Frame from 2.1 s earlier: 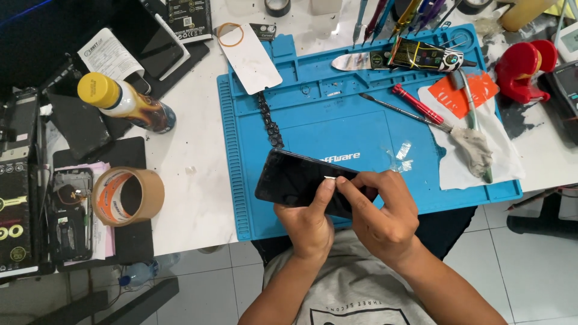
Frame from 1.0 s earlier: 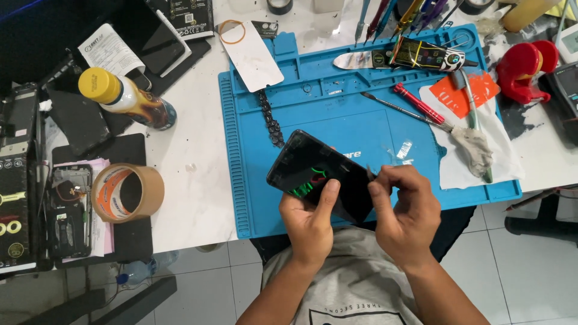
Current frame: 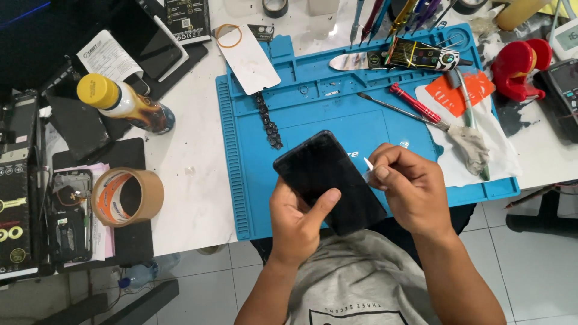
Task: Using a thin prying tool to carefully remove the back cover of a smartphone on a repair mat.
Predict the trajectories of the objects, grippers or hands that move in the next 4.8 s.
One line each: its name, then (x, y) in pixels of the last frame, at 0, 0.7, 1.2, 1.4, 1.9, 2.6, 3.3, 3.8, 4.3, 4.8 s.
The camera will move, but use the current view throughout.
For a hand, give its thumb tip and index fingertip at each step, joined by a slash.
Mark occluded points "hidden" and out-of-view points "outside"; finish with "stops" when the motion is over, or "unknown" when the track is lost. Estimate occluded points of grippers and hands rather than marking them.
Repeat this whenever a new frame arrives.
black smartphone: (330, 182) (310, 180) (309, 177) (306, 170) (303, 177) (298, 176) (301, 176) (300, 177) (301, 175) (296, 176)
clear tape strip: (368, 167) (393, 164) hidden hidden hidden hidden hidden hidden hidden hidden
left hand: (332, 192)/(315, 163) (309, 179)/(296, 141) (312, 172)/(292, 141) (305, 170)/(272, 130) (259, 181)/(271, 132) (249, 179)/(262, 132) (262, 195)/(258, 139) (265, 202)/(255, 144) (265, 199)/(256, 144) (265, 204)/(248, 148)
right hand: (377, 169)/(378, 178) (400, 173)/(390, 159) (396, 206)/(393, 207) (359, 215)/(361, 205) (338, 204)/(324, 203) (352, 219)/(338, 224) (340, 210)/(330, 211) (336, 213)/(334, 214) (353, 198)/(349, 205) (338, 206)/(332, 205)

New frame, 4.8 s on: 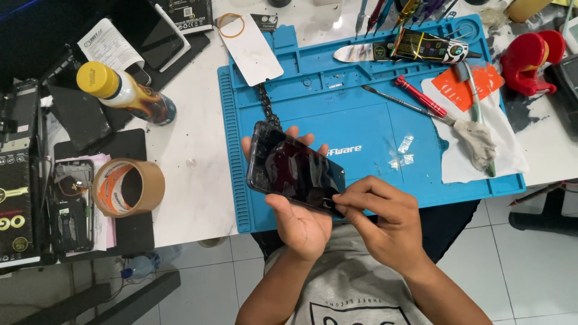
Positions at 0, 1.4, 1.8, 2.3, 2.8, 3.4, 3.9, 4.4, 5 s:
black smartphone: (297, 171) (304, 169) (303, 167) (299, 172) (292, 168) (333, 181) (333, 179) (331, 178) (336, 184)
clear tape strip: (328, 200) (332, 212) hidden hidden hidden hidden hidden hidden hidden
left hand: (266, 198)/(250, 142) (274, 195)/(262, 139) (272, 191)/(253, 136) (292, 180)/(244, 142) (266, 149)/(242, 121) (289, 170)/(310, 118) (305, 180)/(316, 126) (296, 183)/(307, 122) (305, 179)/(322, 128)
right hand: (340, 202)/(334, 201) (345, 205)/(339, 213) (363, 192)/(347, 194) (339, 225)/(345, 226) (395, 147)/(401, 145) (359, 187)/(358, 186) (345, 180)/(337, 178) (358, 183)/(358, 185) (348, 189)/(338, 189)

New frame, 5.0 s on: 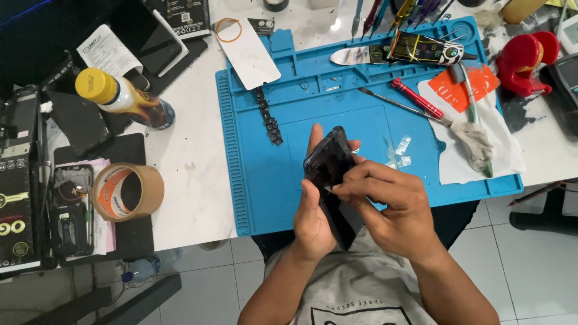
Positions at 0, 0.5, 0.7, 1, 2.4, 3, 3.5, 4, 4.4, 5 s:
black smartphone: (334, 186) (332, 184) (333, 185) (328, 178) (304, 187) (330, 192) (328, 195) (324, 194) stops
clear tape strip: (329, 189) (326, 190) (345, 182) hidden hidden hidden hidden hidden hidden hidden
left hand: (303, 181)/(320, 131) (300, 189)/(310, 131) (308, 192)/(313, 135) (315, 198)/(309, 138) (263, 157)/(294, 118) (301, 192)/(329, 145) (292, 203)/(323, 148) (290, 201)/(319, 146) (293, 203)/(320, 149) (288, 205)/(314, 150)
right hand: (346, 191)/(336, 191) (369, 179)/(359, 180) (364, 178)/(361, 177) (337, 198)/(336, 181) (395, 144)/(405, 139) (357, 171)/(350, 171) (359, 189)/(346, 184) (352, 183)/(341, 175) (351, 178)/(338, 170) (354, 173)/(354, 172)

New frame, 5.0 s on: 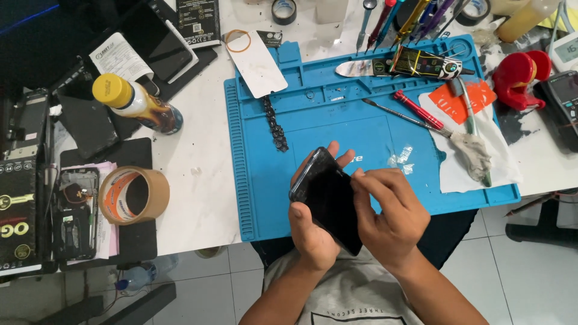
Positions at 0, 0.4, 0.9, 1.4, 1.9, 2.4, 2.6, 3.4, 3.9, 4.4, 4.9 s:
black smartphone: (329, 200) (327, 199) (326, 199) (327, 193) (333, 197) (340, 195) (340, 199) (333, 208) (347, 216) (346, 207) (336, 203)
clear tape strip: (339, 173) (337, 174) (336, 172) (338, 163) (347, 163) (359, 166) (365, 176) hidden hidden hidden hidden
left hand: (298, 207)/(321, 155) (295, 210)/(317, 155) (297, 208)/(322, 158) (297, 197)/(320, 151) (300, 206)/(322, 153) (293, 187)/(312, 155) (334, 183)/(321, 168) (329, 187)/(332, 160) (350, 206)/(341, 153) (348, 193)/(350, 164) (346, 181)/(348, 173)
right hand: (359, 178)/(360, 176) (359, 188)/(339, 179) (351, 184)/(339, 175) (354, 168)/(336, 165) (349, 171)/(347, 164) (367, 170)/(365, 176) (371, 174)/(370, 182) (434, 156)/(432, 150) (398, 167)/(398, 167) (370, 182)/(361, 181) (368, 177)/(348, 184)

